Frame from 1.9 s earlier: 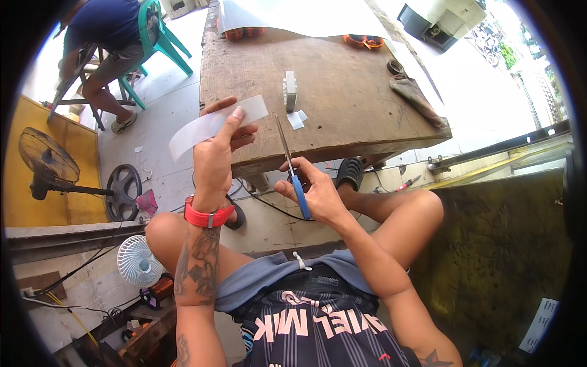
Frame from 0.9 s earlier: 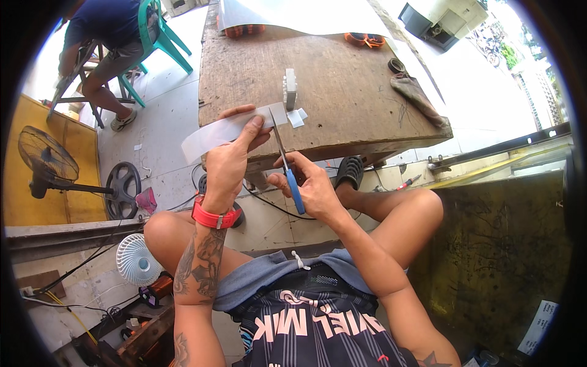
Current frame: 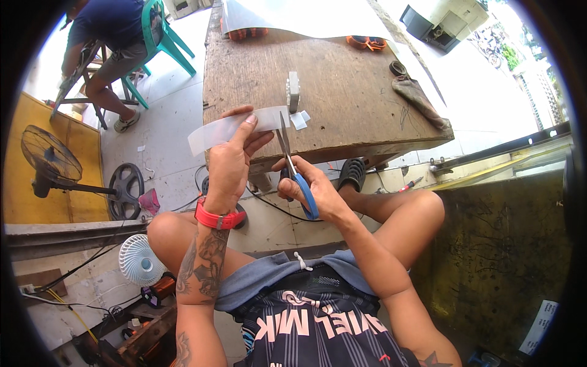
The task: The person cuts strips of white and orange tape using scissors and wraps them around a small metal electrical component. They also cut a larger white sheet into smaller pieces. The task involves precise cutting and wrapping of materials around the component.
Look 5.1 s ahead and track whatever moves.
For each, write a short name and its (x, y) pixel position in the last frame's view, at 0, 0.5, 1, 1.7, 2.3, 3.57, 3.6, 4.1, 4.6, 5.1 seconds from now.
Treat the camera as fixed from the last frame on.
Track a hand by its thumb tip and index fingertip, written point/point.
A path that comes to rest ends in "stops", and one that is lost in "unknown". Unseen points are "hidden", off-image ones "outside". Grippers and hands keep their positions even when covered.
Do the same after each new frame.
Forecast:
blue-handled scissors: (292, 169) (297, 162) (298, 167) (291, 168) (291, 166) (378, 103) stops
long white strip: (235, 127) (245, 133) (233, 129) (239, 132) (241, 135) (263, 81) stops
small white paper piece: hidden hidden hidden hidden hidden (291, 152) (292, 150) (302, 137) (298, 138) (296, 139)
left hand: (252, 118)/(251, 108) (266, 125)/(263, 117) (254, 118)/(248, 110) (263, 123)/(257, 113) (270, 125)/(263, 115) (289, 156)/(286, 147) (289, 155)/(285, 148) (296, 142)/(294, 134) (292, 141)/(296, 131) (291, 142)/(295, 130)
right hand: (277, 184)/(275, 171) (279, 169)/(280, 168) (277, 179)/(286, 170) (270, 183)/(280, 175) (273, 175)/(280, 173) (328, 146)/(325, 140) (326, 144)/(323, 137) (312, 138)/(308, 128) (308, 138)/(304, 136) (309, 135)/(304, 136)

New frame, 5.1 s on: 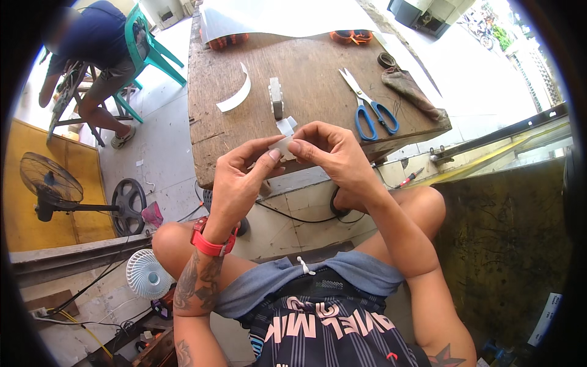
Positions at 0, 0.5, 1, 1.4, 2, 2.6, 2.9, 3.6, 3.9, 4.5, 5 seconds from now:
blue-handled scissors: (365, 100) (365, 100) (365, 100) (365, 100) (365, 101) (329, 114) (304, 119) (308, 121) (305, 147) (287, 175) (293, 157)
small metal electrical component: (276, 98) (276, 98) (255, 123) (250, 136) stops
small white paper piece: (282, 148) (256, 127) (242, 129) (237, 98) (239, 102) (266, 135) (276, 141) (279, 143) (249, 124) (244, 126) (244, 125)
left hand: (276, 152)/(280, 139) (249, 133)/(245, 123) (233, 134)/(231, 125) (248, 110)/(250, 106) (254, 115)/(254, 110) (258, 136)/(256, 126) (268, 140)/(265, 130) (273, 140)/(271, 125) (247, 122)/(244, 115) (234, 122)/(235, 116) (239, 125)/(236, 117)
right hand: (293, 144)/(290, 143) (282, 129)/(298, 91) (260, 147)/(256, 101) (283, 136)/(274, 92) (368, 123)/(372, 107) (311, 133)/(311, 106) (287, 140)/(288, 120) (286, 140)/(288, 122) (288, 164)/(291, 146) (274, 198)/(282, 177) (275, 176)/(278, 153)

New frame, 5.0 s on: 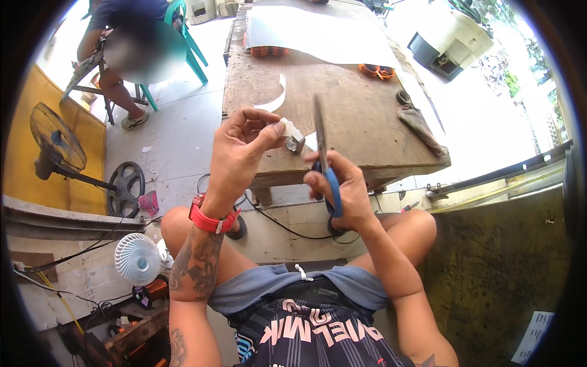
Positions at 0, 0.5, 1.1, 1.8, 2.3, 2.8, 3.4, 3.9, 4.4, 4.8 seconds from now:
blue-handled scissors: (325, 163) (338, 154) (314, 174) (318, 167) (330, 170) (354, 142) (318, 173) (312, 175) stops
small white paper piece: (283, 128) (315, 155) (283, 128) (284, 127) (310, 167) (315, 154) (285, 119) (288, 123) stops
left hand: (280, 127)/(277, 120) (309, 156)/(309, 145) (272, 118)/(276, 112) (274, 120)/(277, 112) (308, 177)/(303, 161) (311, 154)/(305, 144) (278, 123)/(275, 113) (283, 128)/(282, 118) stops
right hand: (302, 178)/(305, 160) (318, 169)/(319, 146) (292, 192)/(299, 177) (293, 179)/(299, 167) (321, 181)/(325, 147) (322, 156)/(330, 135) (297, 189)/(304, 176) (292, 188)/(300, 178) (292, 188)/(302, 177) (292, 189)/(303, 183)

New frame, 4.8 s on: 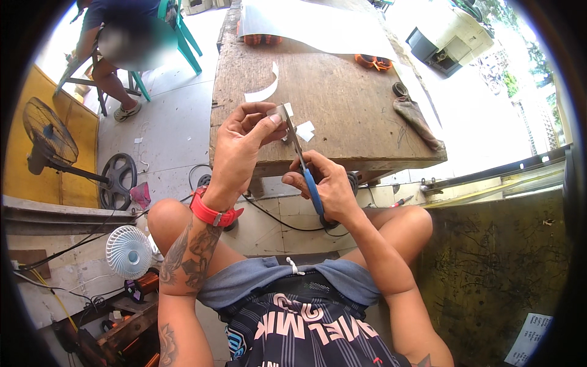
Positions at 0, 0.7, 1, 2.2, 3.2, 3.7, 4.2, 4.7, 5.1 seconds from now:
blue-handled scissors: (304, 166) (308, 173) (307, 173) (304, 173) (372, 122) stops
small white paper piece: (278, 113) (269, 124) (267, 126) (273, 119) (255, 110) (249, 109) (288, 117) (304, 135) (299, 150)
left hand: (273, 117)/(273, 107) (265, 124)/(269, 116) (264, 126)/(267, 118) (268, 119)/(268, 110) (253, 114)/(252, 100) (247, 114)/(246, 100) (281, 122)/(279, 105) (295, 140)/(296, 123) (290, 153)/(291, 142)
right hand: (282, 180)/(294, 174) (291, 193)/(298, 179) (289, 192)/(297, 182) (283, 189)/(294, 174) (338, 127)/(337, 116) (337, 86)/(332, 78) (298, 141)/(300, 108) (310, 144)/(311, 126) (306, 160)/(305, 147)

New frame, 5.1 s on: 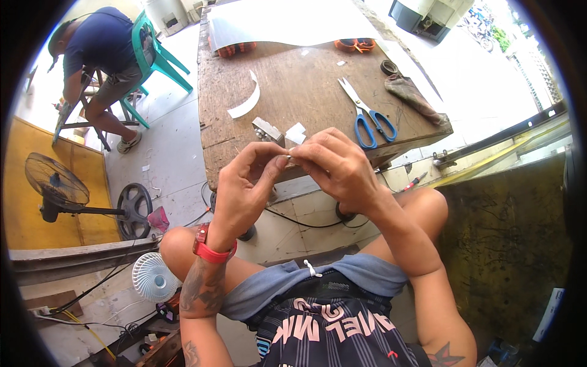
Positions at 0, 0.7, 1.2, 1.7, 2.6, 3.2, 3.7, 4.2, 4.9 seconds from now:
small metal electrical component: (268, 131) (267, 130) (269, 131) (262, 135) (254, 137) (262, 135) (262, 136) (268, 131) (268, 131)
small white paper piece: (289, 158) (246, 151) (272, 177) (303, 124) (271, 138) (271, 138) (273, 138) (273, 138) hidden
small white paper piece: (294, 136) (294, 136) (294, 136) (294, 136) (294, 136) (294, 136) (294, 136) (294, 136) (303, 162)
small white paper piece: (299, 128) (299, 128) (299, 128) (299, 128) (299, 128) (299, 128) (299, 128) (299, 128) (325, 159)
left hand: (282, 162)/(280, 150) (240, 155)/(241, 144) (267, 186)/(265, 172) (243, 145)/(239, 137) (236, 153)/(234, 143) (244, 163)/(235, 136) (245, 163)/(236, 135) (248, 162)/(246, 150) (294, 176)/(292, 165)
right hand: (299, 166)/(295, 154) (271, 153)/(254, 109) (277, 181)/(278, 173) (306, 130)/(307, 122) (275, 140)/(279, 133) (281, 157)/(281, 148) (284, 156)/(285, 145) (306, 134)/(307, 123) (335, 163)/(332, 154)

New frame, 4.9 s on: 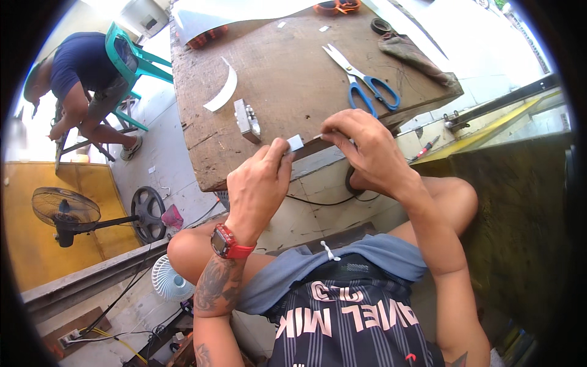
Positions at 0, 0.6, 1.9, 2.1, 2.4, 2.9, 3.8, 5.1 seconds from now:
blue-handled scissors: (360, 77) (360, 77) (360, 77) (360, 77) (353, 77) (328, 173) (323, 182) (335, 191)
small white paper piece: (294, 143) (292, 136) (295, 144) (295, 142) (289, 139) (288, 138) (289, 139) (288, 157)
small white paper piece: (318, 137) (309, 138) (298, 144) (297, 141) (292, 138) (290, 137) (291, 138) (290, 156)
left hand: (288, 159)/(283, 147) (284, 147)/(276, 129) (289, 151)/(284, 134) (285, 148)/(282, 134) (281, 141)/(279, 131) (276, 142)/(274, 132) (280, 144)/(280, 134) (281, 156)/(282, 148)
right hand: (330, 140)/(326, 130) (318, 141)/(308, 134) (306, 144)/(302, 146) (330, 120)/(338, 107) (368, 101)/(371, 85) (316, 197)/(322, 175) (311, 202)/(316, 183) (323, 213)/(327, 194)

